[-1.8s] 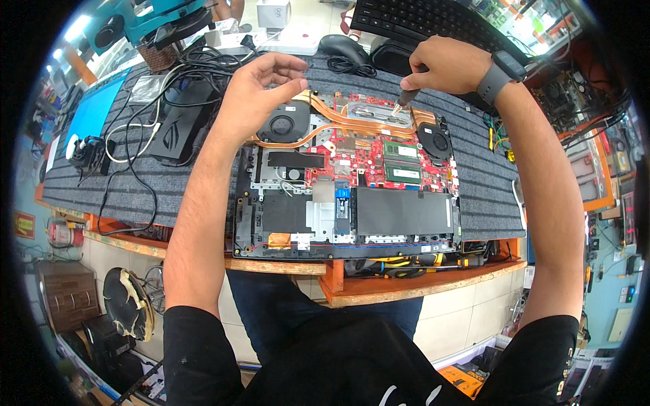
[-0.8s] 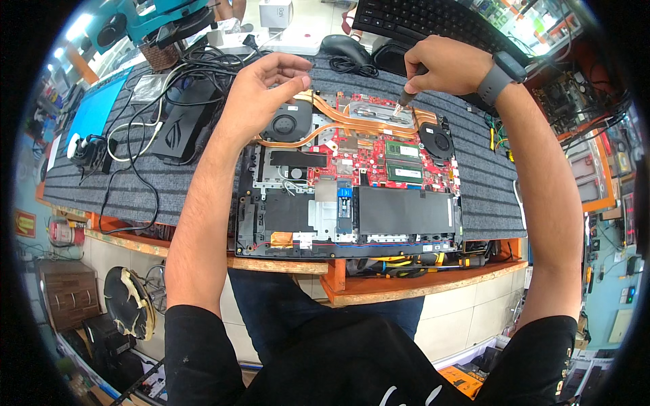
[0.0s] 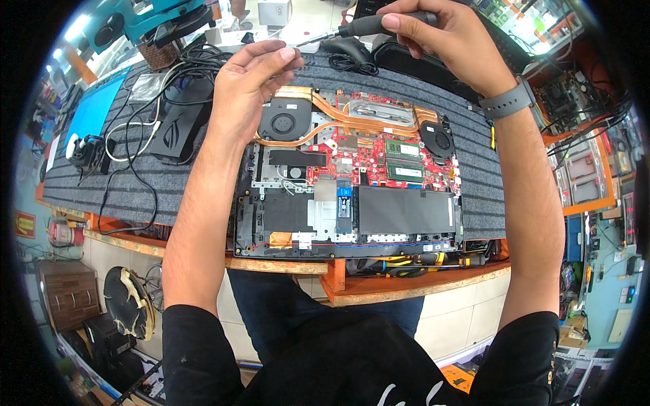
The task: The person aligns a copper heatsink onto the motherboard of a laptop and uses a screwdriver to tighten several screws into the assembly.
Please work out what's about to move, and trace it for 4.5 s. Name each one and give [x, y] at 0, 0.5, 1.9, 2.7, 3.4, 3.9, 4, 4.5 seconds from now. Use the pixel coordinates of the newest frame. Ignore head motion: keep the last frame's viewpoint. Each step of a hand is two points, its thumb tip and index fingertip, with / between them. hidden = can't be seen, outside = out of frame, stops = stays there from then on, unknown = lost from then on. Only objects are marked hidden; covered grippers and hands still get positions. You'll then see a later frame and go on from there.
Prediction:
gray-handled screwdriver: [364, 26] [352, 25] [431, 95] [430, 94] [425, 96] [428, 97] stops
left hand: [284, 54]/[284, 46] [273, 49]/[275, 42] [269, 38]/[281, 30] [303, 52]/[304, 49] [310, 84]/[299, 75] [305, 65]/[297, 63] [298, 69]/[293, 68] [281, 68]/[284, 64]
right hand: [391, 17]/[388, 20] [381, 18]/[379, 13] [442, 91]/[436, 79] [430, 84]/[442, 83] [431, 93]/[436, 80] [430, 89]/[443, 83] stops

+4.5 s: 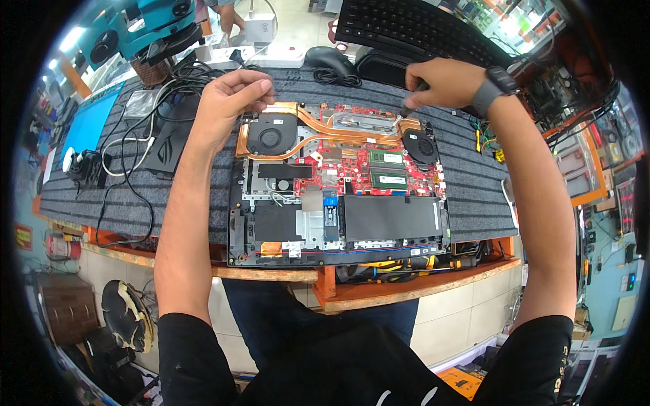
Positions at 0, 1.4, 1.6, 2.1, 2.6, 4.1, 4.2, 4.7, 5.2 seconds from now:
gray-handled screwdriver: [411, 103] [409, 103] [370, 66] [341, 54] [350, 59] [397, 120] stops
left hand: [265, 86]/[269, 81] [270, 82]/[275, 77] [274, 81]/[279, 76] [259, 72]/[270, 66] [280, 84]/[289, 81] [257, 63]/[282, 66] [258, 62]/[283, 67] unknown
right hand: [410, 98]/[422, 89] [412, 93]/[422, 85] [392, 72]/[397, 64] [364, 58]/[361, 48] [368, 58]/[365, 40] [396, 114]/[404, 101] [394, 112]/[402, 97] [397, 108]/[413, 103] [400, 114]/[410, 102]

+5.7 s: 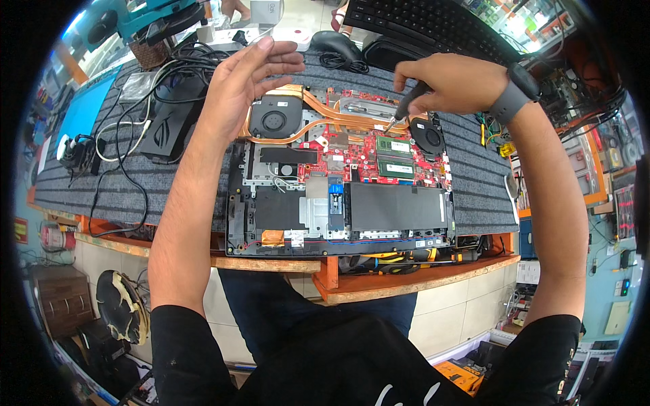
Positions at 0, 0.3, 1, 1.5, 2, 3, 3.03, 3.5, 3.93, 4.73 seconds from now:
gray-handled screwdriver: [404, 107] [406, 111] [408, 106] [408, 109] [408, 105] [402, 111] [403, 111] [401, 108] [447, 104] [362, 69]
left hand: [264, 39]/[292, 48] [262, 39]/[291, 48] [261, 38]/[290, 49] [229, 30]/[257, 32] [226, 33]/[249, 37] [275, 66]/[275, 61] [274, 67]/[275, 63] [271, 71]/[270, 67] [275, 73]/[271, 64] [282, 75]/[284, 60]
right hand: [408, 96]/[424, 93] [415, 100]/[424, 92] [408, 99]/[426, 96] [411, 96]/[427, 90] [407, 101]/[422, 95] [411, 101]/[417, 88] [413, 101]/[418, 87] [408, 101]/[416, 90] [460, 108]/[461, 94] [383, 79]/[384, 63]

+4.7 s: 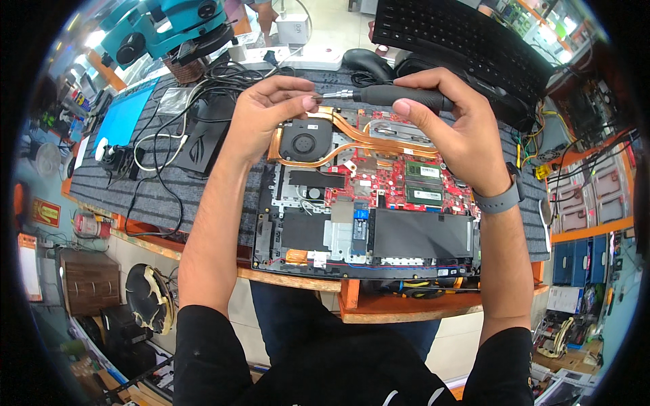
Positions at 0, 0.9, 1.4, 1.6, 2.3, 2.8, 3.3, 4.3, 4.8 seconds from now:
gray-handled screwdriver: [382, 95] [380, 84] [376, 80] [368, 113] [345, 131] [331, 132] [333, 134] [335, 126] [336, 125]
tiny screw: [318, 97] [319, 95] [318, 94] [323, 145] hidden hidden hidden hidden hidden
left hand: [308, 99]/[310, 83] [307, 96]/[308, 84] [306, 95]/[312, 80] [318, 134]/[321, 114] [316, 167]/[329, 155] [286, 152]/[295, 133] [284, 153]/[282, 120] [295, 166]/[281, 123] [295, 165]/[281, 123]
right hand: [403, 106]/[406, 88] [404, 96]/[403, 74] [401, 92]/[395, 67] [392, 112]/[384, 90] [366, 129]/[351, 114] [338, 134]/[343, 114] [346, 129]/[345, 107] [353, 126]/[335, 108] [353, 124]/[338, 106]

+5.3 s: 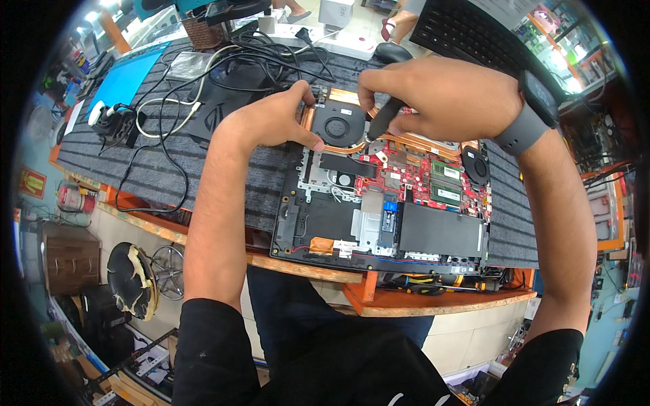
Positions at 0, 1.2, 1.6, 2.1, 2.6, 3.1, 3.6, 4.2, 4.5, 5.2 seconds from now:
gray-handled screwdriver: [384, 118] [377, 127] [381, 117] [378, 129] [375, 125] [376, 126] [381, 117] [377, 126] [376, 120] [521, 152]
left hand: [319, 149]/[306, 103] [318, 150]/[305, 104] [319, 150]/[306, 104] [320, 150]/[306, 103] [320, 150]/[305, 104] [313, 125]/[303, 96] [305, 126]/[293, 110] [304, 127]/[288, 133] [303, 127]/[286, 133] [304, 103]/[311, 89]
right hand: [379, 121]/[385, 100] [386, 116]/[395, 100] [391, 118]/[392, 96] [388, 115]/[404, 100] [374, 112]/[394, 97] [382, 114]/[394, 93] [394, 113]/[387, 97] [395, 118]/[401, 99] [387, 118]/[391, 100] [527, 159]/[526, 149]

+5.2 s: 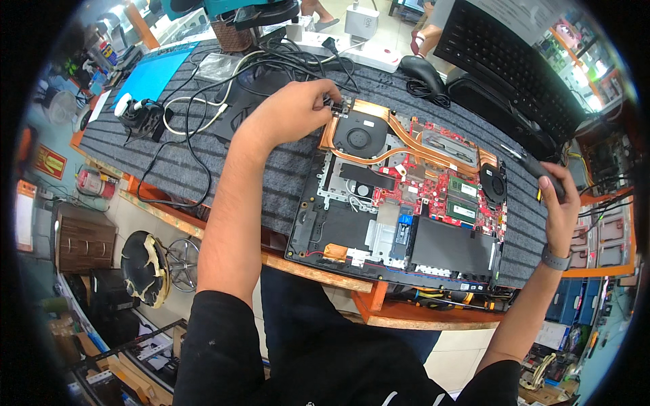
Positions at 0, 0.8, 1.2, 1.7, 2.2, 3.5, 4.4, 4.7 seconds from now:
gray-handled screwdriver: [536, 171] [535, 181] [525, 180] [523, 182] [518, 184] [534, 182] [545, 172] [492, 143]
left hand: [326, 113]/[333, 98] [319, 136]/[307, 139] [316, 135]/[309, 137] [317, 143]/[312, 136] [357, 93]/[353, 81] [346, 90]/[344, 85] [376, 79]/[373, 73] [386, 103]/[391, 97]
right hand: [542, 179]/[542, 168] [540, 189]/[539, 184] [532, 188]/[533, 185] [529, 189]/[530, 185] [523, 192]/[523, 187] [538, 190]/[539, 183] [551, 190]/[551, 177] [512, 169]/[518, 144]

